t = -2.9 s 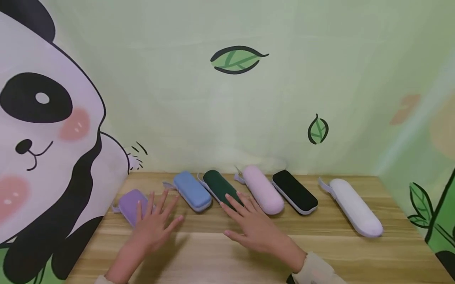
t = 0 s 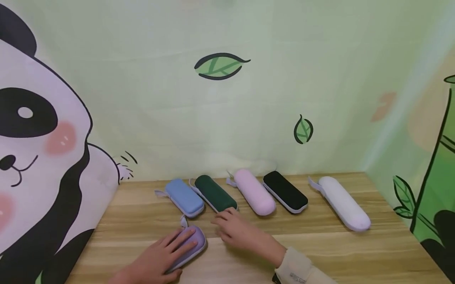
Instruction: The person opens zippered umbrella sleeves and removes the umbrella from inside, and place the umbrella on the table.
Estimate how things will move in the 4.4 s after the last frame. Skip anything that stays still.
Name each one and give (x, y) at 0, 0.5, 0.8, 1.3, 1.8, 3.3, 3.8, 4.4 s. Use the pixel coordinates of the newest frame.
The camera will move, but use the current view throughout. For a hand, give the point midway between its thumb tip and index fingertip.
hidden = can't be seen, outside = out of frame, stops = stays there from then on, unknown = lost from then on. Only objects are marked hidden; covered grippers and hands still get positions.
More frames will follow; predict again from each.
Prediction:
purple zippered umbrella case: (182, 249) (204, 253) (208, 254) (208, 254) (210, 251) (210, 253) (211, 251) (213, 250)
left hand: (192, 246) (211, 253) (216, 255) (215, 254) (214, 248) (222, 254) (221, 248) (213, 239)
right hand: (213, 219) (222, 229) (224, 227) (225, 228) (232, 224) (226, 232) (232, 238) (232, 228)

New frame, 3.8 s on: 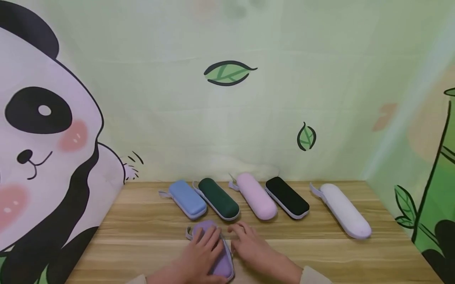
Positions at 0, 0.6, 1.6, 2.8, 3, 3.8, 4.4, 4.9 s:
purple zippered umbrella case: (213, 252) (215, 250) (210, 240) (207, 240) (208, 245) (204, 245) (196, 249) (186, 251)
left hand: (223, 250) (215, 240) (204, 233) (204, 232) (199, 232) (221, 251) (193, 253) (187, 255)
right hand: (234, 240) (234, 230) (238, 238) (212, 238) (223, 225) (225, 222) (220, 223) (206, 229)

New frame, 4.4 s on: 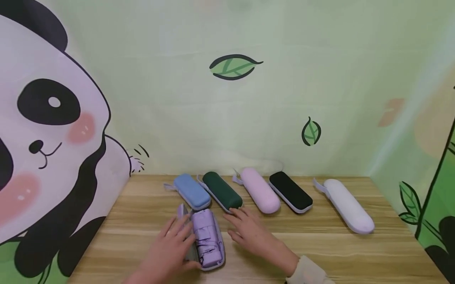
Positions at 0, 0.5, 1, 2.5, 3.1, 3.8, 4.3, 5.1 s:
purple zippered umbrella case: (200, 240) (191, 242) hidden hidden (171, 244) (129, 242) (122, 205) (126, 192)
folded purple umbrella: (208, 238) (208, 238) (204, 238) (215, 241) (215, 239) (168, 242) (155, 207) (156, 196)
right hand: (223, 216) (210, 221) (200, 223) (206, 224) (232, 206) (244, 203) (241, 209) (247, 204)

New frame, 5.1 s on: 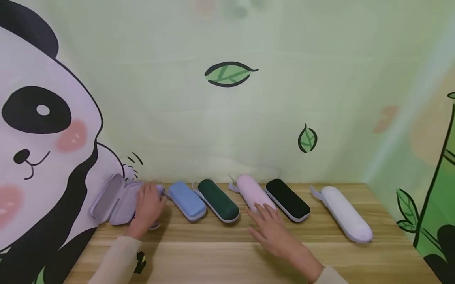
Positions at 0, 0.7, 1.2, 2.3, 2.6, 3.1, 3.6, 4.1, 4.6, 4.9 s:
blue zippered umbrella case: (188, 200) (186, 213) (187, 222) (211, 275) (211, 275) (212, 274) (212, 274) (217, 257) (217, 246) (219, 245)
left hand: (163, 187) (198, 203) (195, 219) (214, 277) (214, 278) (214, 278) (213, 277) (218, 254) (219, 242) (221, 239)
right hand: (243, 212) (244, 213) (238, 216) (228, 247) (231, 248) (228, 245) (227, 245) (237, 231) (239, 238) (230, 241)

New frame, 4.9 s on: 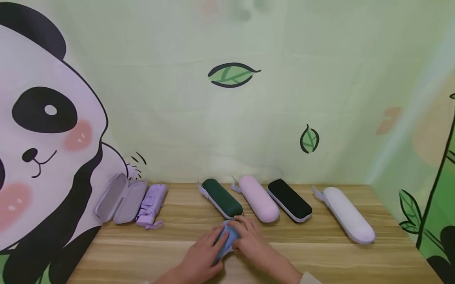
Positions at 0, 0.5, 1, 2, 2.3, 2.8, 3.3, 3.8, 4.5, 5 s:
blue zippered umbrella case: (221, 245) (219, 253) (221, 258) (209, 239) (210, 239) (217, 234) (218, 233) (214, 237) (215, 247) (214, 246)
left hand: (223, 238) (224, 249) (224, 249) (209, 233) (202, 231) (208, 230) (208, 232) (209, 231) (220, 236) (230, 253)
right hand: (232, 240) (230, 240) (232, 239) (234, 232) (237, 229) (231, 234) (212, 244) (217, 237) (237, 217) unknown

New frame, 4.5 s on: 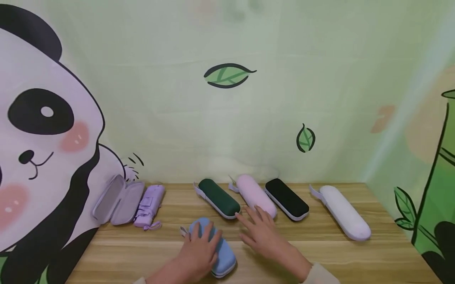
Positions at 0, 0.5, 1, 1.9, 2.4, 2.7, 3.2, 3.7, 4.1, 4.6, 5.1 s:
blue zippered umbrella case: (213, 247) (212, 245) (205, 245) (196, 246) (195, 244) (190, 240) stops
folded black umbrella: hidden hidden (215, 245) (210, 243) (209, 240) (204, 237) stops
left hand: (218, 235) (228, 253) (212, 245) (202, 252) (201, 246) (197, 243) stops

